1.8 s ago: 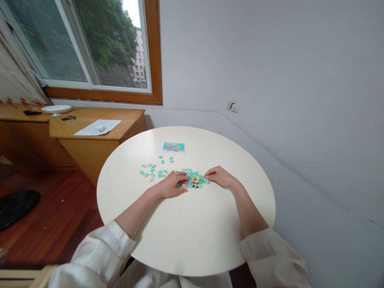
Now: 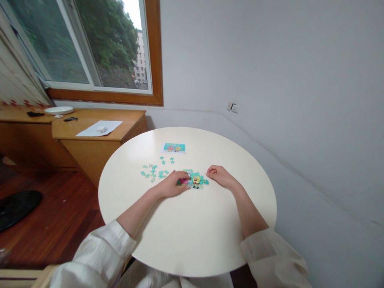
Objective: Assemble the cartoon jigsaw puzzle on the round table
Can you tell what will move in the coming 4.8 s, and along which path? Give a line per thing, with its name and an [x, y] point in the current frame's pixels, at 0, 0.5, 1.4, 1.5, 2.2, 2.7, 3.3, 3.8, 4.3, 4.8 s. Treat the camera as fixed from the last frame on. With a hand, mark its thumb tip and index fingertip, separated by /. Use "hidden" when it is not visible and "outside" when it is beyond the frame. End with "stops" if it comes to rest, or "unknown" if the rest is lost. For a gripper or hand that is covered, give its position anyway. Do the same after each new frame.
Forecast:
pale green jigsaw piece: [164, 176] [164, 176] [164, 176] [164, 176] [167, 177] [170, 174] [186, 174] [192, 176] [204, 182] [204, 184]
left hand: [189, 188]/[191, 180] [155, 154]/[155, 161] [164, 178]/[166, 176] [164, 178]/[166, 177] [168, 179]/[167, 175] [168, 179]/[168, 177] [191, 177]/[184, 175] [190, 177]/[184, 178] [186, 183]/[187, 179] [186, 185]/[187, 180]
right hand: [205, 174]/[208, 175] [208, 168]/[210, 170] [206, 170]/[207, 172] [206, 170]/[207, 172] [206, 171]/[207, 173] [206, 171]/[206, 173] [188, 181]/[186, 175] [191, 181]/[192, 179] [202, 182]/[202, 180] [203, 184]/[203, 184]

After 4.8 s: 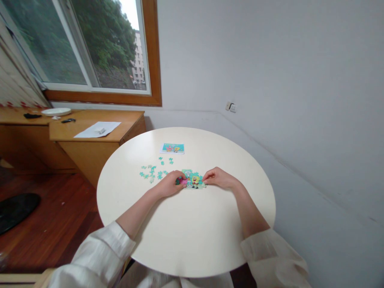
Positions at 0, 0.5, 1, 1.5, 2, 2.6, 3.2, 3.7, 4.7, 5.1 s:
left hand: [185, 185]/[187, 181] [185, 184]/[187, 182] [185, 184]/[188, 182] [185, 185]/[188, 182] [185, 185]/[188, 182] [185, 185]/[187, 182] [185, 185]/[188, 182] [185, 185]/[188, 182] [151, 159]/[153, 160] [164, 173]/[161, 172]
right hand: [203, 184]/[203, 184] [202, 186]/[202, 186] [204, 184]/[201, 186] [204, 184]/[201, 186] [204, 185]/[203, 186] [203, 184]/[204, 184] [203, 186]/[202, 185] [203, 180]/[205, 181] [206, 171]/[206, 173] [205, 172]/[206, 174]

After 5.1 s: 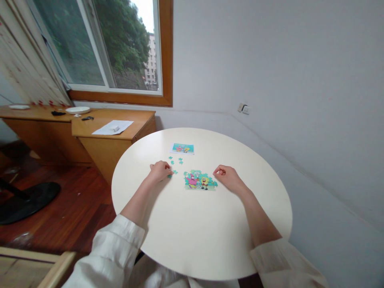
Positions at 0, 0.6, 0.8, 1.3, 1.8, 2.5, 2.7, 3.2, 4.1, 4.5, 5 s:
turquoise jigsaw piece: [169, 172] [173, 168] [179, 166] [189, 173] [195, 175] [208, 170] [209, 171] [208, 170] [207, 173] [204, 176] [205, 176]
left hand: [172, 172]/[170, 171] [171, 170]/[172, 170] [175, 168]/[179, 165] [188, 173]/[187, 172] [197, 177]/[192, 177] [182, 170]/[186, 169] [183, 175]/[188, 173] [181, 173]/[184, 174] [197, 191]/[197, 191] stops
right hand: [214, 174]/[214, 176] [213, 175]/[213, 176] [213, 175]/[212, 177] [211, 172]/[209, 174] [197, 178]/[193, 173] [209, 169]/[207, 168] [208, 170]/[208, 170] [209, 169]/[207, 169] [207, 172]/[204, 171] [204, 175]/[202, 175] [204, 175]/[203, 175]

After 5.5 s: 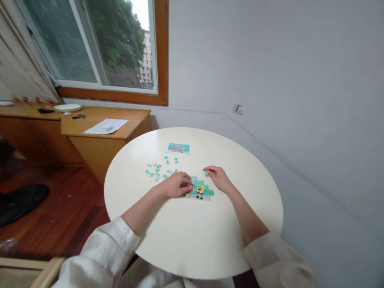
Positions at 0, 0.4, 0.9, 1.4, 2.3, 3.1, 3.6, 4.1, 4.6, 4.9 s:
left hand: [192, 189]/[193, 188] [190, 184]/[192, 186] [176, 168]/[178, 170] [177, 167]/[178, 168] [155, 156]/[155, 157] [148, 162]/[148, 165] [146, 163]/[147, 163] [151, 167]/[150, 165] [149, 169]/[151, 166] [158, 164]/[157, 163]
right hand: [207, 171]/[202, 171] [206, 173]/[203, 172] [208, 171]/[202, 171] [204, 171]/[204, 172] [208, 173]/[205, 173] [209, 175]/[211, 176] stops

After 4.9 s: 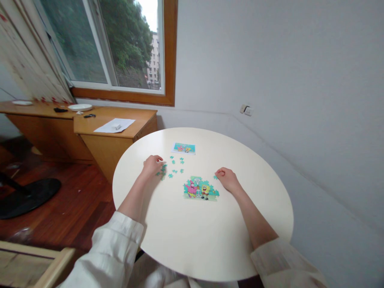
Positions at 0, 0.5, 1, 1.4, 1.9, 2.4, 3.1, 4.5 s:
turquoise jigsaw piece: hidden hidden hidden hidden [157, 173] [157, 173] [158, 171] [174, 166]
left hand: [162, 163]/[162, 161] [182, 174]/[183, 171] [180, 175]/[182, 173] [180, 175]/[182, 173] [180, 171]/[182, 172] [152, 156]/[155, 156] [158, 171]/[157, 169] [177, 165]/[173, 165]

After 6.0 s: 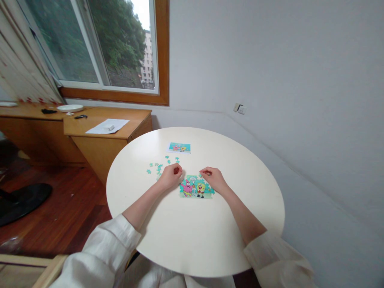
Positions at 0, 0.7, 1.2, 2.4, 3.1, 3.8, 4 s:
left hand: [180, 173]/[181, 174] [180, 173]/[181, 175] [191, 180]/[192, 175] [168, 169]/[169, 166] [175, 176]/[178, 176] [178, 173]/[179, 175] [178, 173]/[179, 174]
right hand: [201, 174]/[199, 174] [201, 174]/[198, 174] [193, 175]/[194, 172] [199, 170]/[199, 170] [199, 169]/[199, 169] [199, 169]/[199, 169] [203, 168]/[203, 167]

